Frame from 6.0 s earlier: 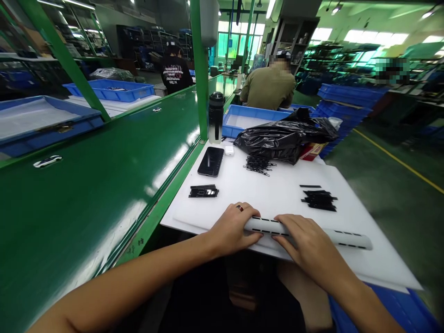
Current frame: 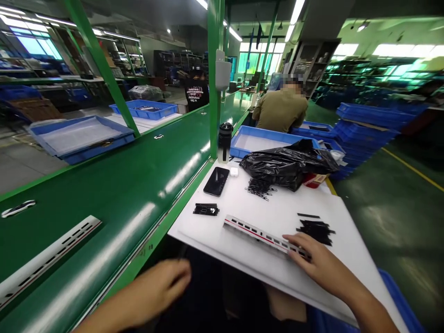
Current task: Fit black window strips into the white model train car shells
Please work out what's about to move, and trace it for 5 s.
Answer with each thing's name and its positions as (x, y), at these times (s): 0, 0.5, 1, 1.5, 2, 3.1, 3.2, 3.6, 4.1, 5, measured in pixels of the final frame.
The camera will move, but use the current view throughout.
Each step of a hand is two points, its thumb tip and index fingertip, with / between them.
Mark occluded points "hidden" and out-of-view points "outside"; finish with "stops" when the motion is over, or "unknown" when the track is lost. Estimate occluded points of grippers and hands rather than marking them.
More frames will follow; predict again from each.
white model train car shell: (266, 237) (275, 240) (273, 245) (275, 242) (271, 239) (277, 243) (277, 243) (278, 244) (280, 247) (279, 250)
black slotted window frame strip: hidden hidden hidden (268, 204) (262, 223) (252, 233) (250, 234) (249, 234) (250, 236) (252, 243)
left hand: (200, 263)/(199, 268) (247, 222)/(248, 221) (245, 224)/(246, 223) (242, 217)/(247, 221) (241, 217)/(247, 221) (244, 227)/(247, 222) (244, 227)/(248, 222) (244, 228)/(249, 223) (242, 232)/(251, 225) (247, 240)/(249, 230)
right hand: (290, 251)/(282, 239) (295, 259)/(293, 242) (267, 201)/(268, 200) (273, 209)/(273, 213) (273, 235)/(272, 235) (258, 236)/(260, 232) (256, 234)/(261, 230) (254, 233)/(256, 227) (259, 238)/(260, 230) (260, 245)/(264, 237)

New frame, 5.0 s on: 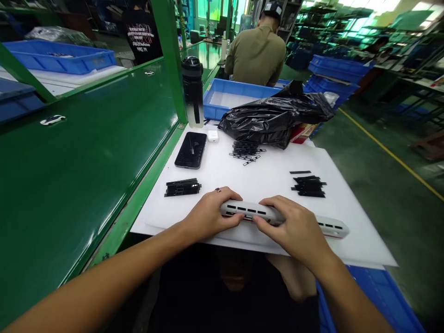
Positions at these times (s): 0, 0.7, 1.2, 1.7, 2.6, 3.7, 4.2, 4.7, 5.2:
white model train car shell: (283, 217) (272, 214) (268, 210) (276, 210) (279, 215) (276, 211) (292, 215) (278, 215) (267, 217)
black slotted window frame strip: (248, 216) hidden hidden hidden hidden hidden hidden (258, 215) (257, 218)
black slotted window frame strip: hidden (251, 159) (249, 157) (242, 207) (246, 213) (248, 212) hidden hidden hidden
left hand: (242, 215)/(242, 202) (233, 205)/(242, 190) (234, 198)/(243, 195) (232, 195)/(242, 198) (236, 212)/(246, 206) (241, 209)/(243, 194) (246, 224)/(250, 199) (244, 211)/(249, 201) (244, 216)/(249, 205)
right hand: (258, 216)/(261, 206) (259, 165)/(254, 167) (258, 160)/(252, 161) (256, 210)/(250, 207) (253, 211)/(256, 209) (254, 220)/(257, 205) (269, 221)/(260, 205) (254, 192)/(248, 186) (194, 192)/(195, 185)

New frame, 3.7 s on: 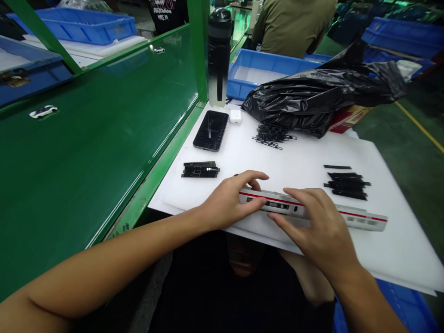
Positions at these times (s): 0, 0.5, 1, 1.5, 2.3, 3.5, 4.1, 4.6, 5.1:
white model train car shell: (310, 208) (333, 216) (313, 213) (298, 213) (302, 218) (302, 217) (314, 210) (321, 214) (317, 213)
solid black window strip: hidden hidden hidden hidden hidden (200, 164) (285, 197) (273, 201) (272, 202)
left hand: (265, 200)/(269, 183) (270, 217)/(278, 190) (270, 203)/(275, 193) (269, 208)/(274, 196) (268, 209)/(273, 197) (269, 210)/(274, 198) (257, 180)/(266, 184) (256, 179)/(266, 186) (261, 193)/(267, 186)
right hand: (277, 213)/(284, 198) (297, 218)/(288, 198) (286, 183)/(278, 175) (211, 175)/(213, 168) (216, 169)/(215, 170) (214, 163)/(217, 167) (306, 200)/(309, 198) (293, 203)/(300, 203) (289, 204)/(294, 195)

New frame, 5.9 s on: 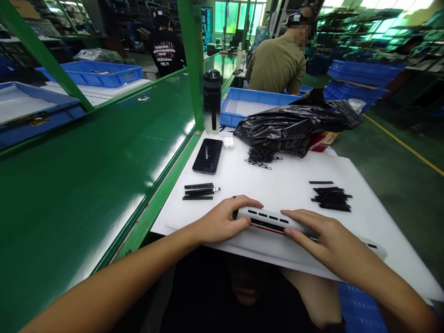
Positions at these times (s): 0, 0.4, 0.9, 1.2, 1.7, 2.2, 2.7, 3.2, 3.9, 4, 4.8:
white model train car shell: (309, 232) (303, 226) (303, 225) (306, 232) (312, 236) (313, 234) (309, 230) (306, 226) (309, 230) (304, 229) (303, 231)
solid black window strip: (321, 182) (321, 182) (321, 182) (321, 182) (321, 182) (321, 182) (321, 182) (321, 182) (321, 182) (321, 182) (322, 169)
left hand: (251, 220)/(266, 209) (248, 213)/(263, 205) (246, 210)/(261, 205) (257, 220)/(263, 208) (261, 229)/(266, 212) (263, 225)/(267, 211) (256, 210)/(265, 206) (253, 207)/(262, 206) (256, 213)/(263, 202) (256, 207)/(261, 202) (255, 205)/(255, 205)
right hand: (287, 228)/(279, 212) (286, 221)/(276, 209) (285, 219)/(273, 213) (283, 228)/(278, 213) (272, 226)/(272, 214) (271, 229)/(272, 212) (297, 224)/(289, 209) (291, 232)/(280, 223) (289, 234)/(289, 214) (288, 231)/(289, 220) (326, 172)/(329, 177)

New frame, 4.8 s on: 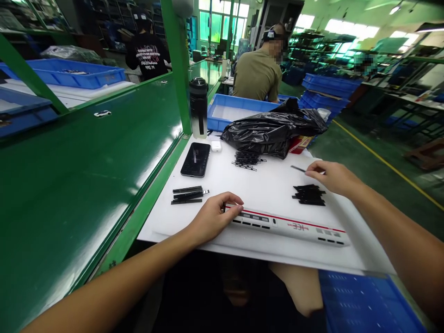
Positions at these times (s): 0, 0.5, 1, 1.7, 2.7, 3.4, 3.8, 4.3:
white model train car shell: (285, 226) (287, 226) (287, 227) (284, 228) (295, 236) (292, 235) (293, 234) (297, 228)
solid black window strip: (300, 169) (250, 215) (248, 218) (254, 224) (255, 230) (251, 220) (255, 221) hidden
left hand: (243, 205)/(243, 205) (238, 202)/(244, 204) (240, 207)/(246, 206) (243, 217)/(251, 213) (251, 230)/(257, 223) (242, 207)/(249, 211) (243, 212)/(249, 207) (238, 223)/(252, 209)
right hand: (303, 173)/(306, 176) (260, 218)/(261, 224) (259, 216)/(257, 222) (267, 226)/(274, 235) (263, 229)/(263, 235) (270, 237)/(262, 224) (271, 235)/(253, 218) (268, 230)/(262, 212)

